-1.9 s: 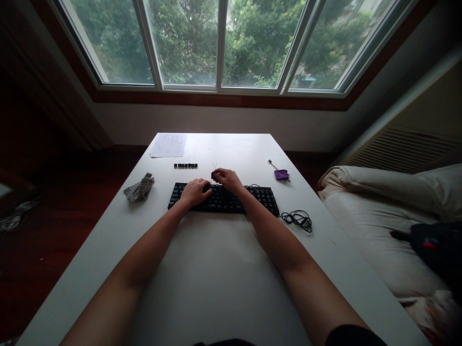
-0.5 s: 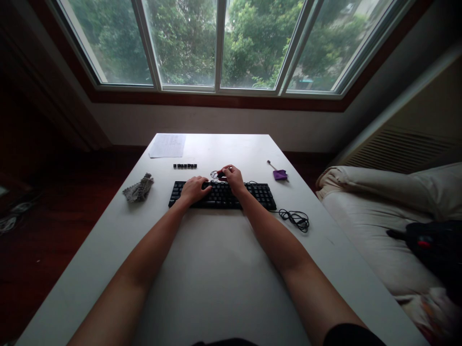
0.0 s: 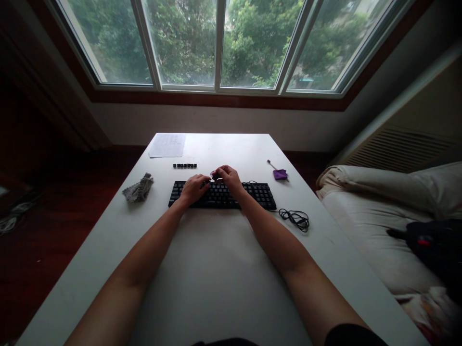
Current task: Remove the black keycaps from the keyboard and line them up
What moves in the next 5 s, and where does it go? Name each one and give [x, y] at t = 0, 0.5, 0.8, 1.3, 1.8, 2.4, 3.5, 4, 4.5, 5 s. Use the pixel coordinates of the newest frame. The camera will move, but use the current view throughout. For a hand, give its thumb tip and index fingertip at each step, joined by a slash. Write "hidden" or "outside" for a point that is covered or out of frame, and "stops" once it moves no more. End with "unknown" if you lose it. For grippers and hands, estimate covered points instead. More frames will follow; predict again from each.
wire keycap puller: [216, 176] [216, 176] [220, 176] [223, 179] [223, 179] [224, 178] [221, 173] [219, 175] [227, 172] [219, 175]
black keycap: [210, 181] [207, 180] [203, 177] [201, 167] stops
left hand: [208, 185]/[211, 181] [206, 183]/[211, 181] [204, 178]/[207, 177] [201, 168]/[203, 166] [202, 167]/[203, 164] [201, 167]/[202, 163] [211, 182]/[213, 182] [211, 183]/[213, 182] [211, 184]/[213, 181] [212, 184]/[215, 179]
right hand: [217, 169]/[218, 172] [218, 169]/[218, 172] [222, 168]/[222, 171] [223, 172]/[224, 176] [224, 172]/[224, 176] [224, 172]/[224, 176] [221, 170]/[220, 170] [219, 174]/[217, 175] [230, 170]/[230, 169] [222, 173]/[221, 172]

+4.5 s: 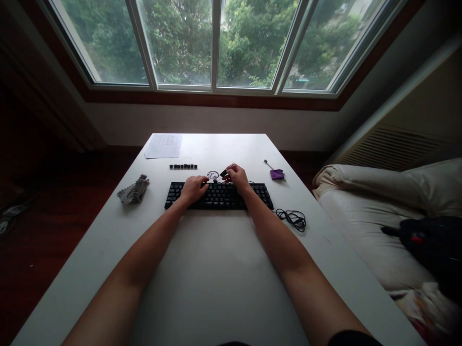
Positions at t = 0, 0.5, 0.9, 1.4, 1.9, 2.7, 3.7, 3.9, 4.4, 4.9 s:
black keycap: [215, 182] [210, 181] [208, 181] [207, 181] [205, 180] [202, 165] stops
left hand: [208, 185]/[210, 182] [208, 185]/[212, 180] [208, 184]/[210, 183] [206, 186]/[211, 183] [203, 185]/[209, 180] [200, 167]/[207, 165] [201, 168]/[205, 163] [201, 168]/[205, 163] [205, 169]/[208, 165] [218, 187]/[220, 183]
right hand: [227, 171]/[227, 170] [218, 174]/[218, 173] [219, 174]/[218, 173] [227, 169]/[227, 168] [226, 170]/[227, 169] [229, 171]/[229, 170] [227, 172]/[228, 171] [229, 168]/[230, 169] [230, 168]/[231, 166] [227, 168]/[227, 168]

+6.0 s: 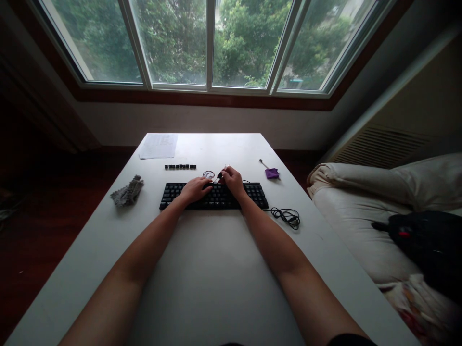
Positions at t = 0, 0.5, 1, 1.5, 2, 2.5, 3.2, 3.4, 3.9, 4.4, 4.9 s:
wire keycap puller: [220, 175] [217, 174] [214, 176] [223, 173] [230, 172] stops
black keycap: [215, 184] [211, 180] [208, 179] [205, 180] [212, 181] stops
right hand: [223, 171]/[223, 174] [219, 171]/[220, 174] [217, 172]/[217, 176] [228, 169]/[227, 172] [235, 168]/[233, 171] stops

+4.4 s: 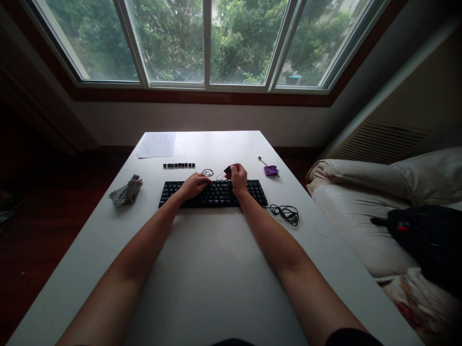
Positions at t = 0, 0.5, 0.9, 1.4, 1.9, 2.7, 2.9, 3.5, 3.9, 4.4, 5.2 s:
wire keycap puller: [227, 170] [227, 171] [228, 170] [229, 170] [230, 170] [229, 170] [229, 170] [227, 168] [223, 169] [219, 173] [216, 174]
black keycap: [209, 182] [208, 181] [208, 180] [204, 172] [200, 164] [198, 164] stops
left hand: [206, 184]/[212, 184] [209, 187]/[212, 184] [206, 186]/[211, 182] [203, 176]/[207, 171] [198, 167]/[204, 162] [198, 167]/[202, 163] [198, 167]/[202, 163] [201, 167]/[204, 163] [211, 178]/[213, 178] [210, 179]/[211, 180] [207, 179]/[208, 181]
right hand: [232, 166]/[231, 169] [232, 166]/[231, 169] [232, 166]/[231, 169] [234, 166]/[232, 169] [234, 166]/[232, 169] [234, 166]/[233, 169] [234, 166]/[233, 169] [231, 163]/[230, 166] [224, 166]/[222, 165] [219, 171]/[219, 173] [217, 171]/[214, 173]

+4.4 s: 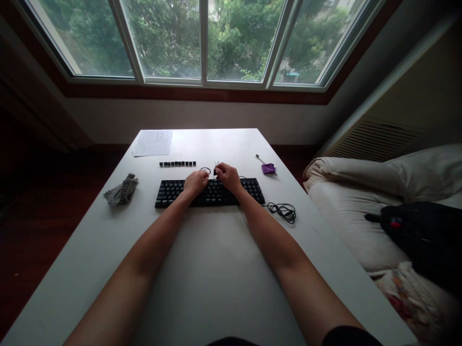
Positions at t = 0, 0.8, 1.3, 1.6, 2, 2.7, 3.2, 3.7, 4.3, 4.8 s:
wire keycap puller: [216, 171] [213, 173] [213, 173] [213, 172] [216, 172] [218, 168] [215, 171] [213, 169] [217, 169] [223, 165]
black keycap: hidden hidden hidden hidden [210, 182] [209, 177] [208, 176] [206, 175] [199, 170] [199, 162]
left hand: [207, 177]/[208, 178] [204, 178]/[205, 179] [204, 178]/[205, 179] [205, 178]/[205, 180] [204, 179]/[205, 180] [206, 180]/[211, 176] [207, 180]/[212, 176] [206, 176]/[209, 173] [201, 170]/[200, 167] [199, 164]/[201, 161]
right hand: [216, 169]/[215, 172] [213, 170]/[210, 172] [213, 174]/[212, 172] [212, 173]/[213, 173] [215, 174]/[216, 173] [217, 168]/[221, 168] [214, 170]/[216, 170] [214, 168]/[217, 169] [218, 167]/[220, 168] [225, 164]/[227, 165]

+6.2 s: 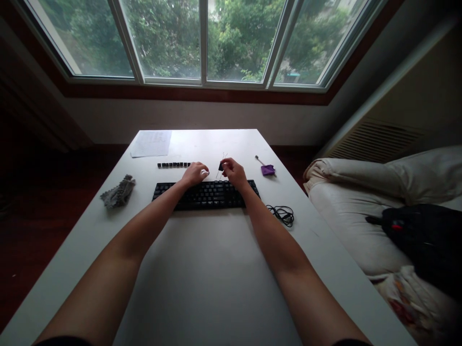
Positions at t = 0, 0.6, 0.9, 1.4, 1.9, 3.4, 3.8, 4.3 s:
wire keycap puller: [221, 166] [214, 170] [215, 171] [215, 175] [216, 176] [211, 172] [217, 170] [219, 170]
black keycap: hidden hidden hidden [213, 184] [211, 183] [204, 175] [197, 169] [201, 164]
left hand: [207, 174]/[208, 173] [209, 183]/[211, 182] [209, 184]/[211, 183] [207, 184]/[209, 183] [204, 184]/[206, 184] [203, 178]/[205, 175] [198, 171]/[199, 167] [202, 166]/[205, 164]
right hand: [222, 165]/[222, 164] [216, 170]/[214, 170] [216, 170]/[214, 170] [217, 177]/[216, 177] [219, 177]/[218, 177] [214, 171]/[216, 172] [219, 169]/[221, 170] [220, 168]/[223, 169]

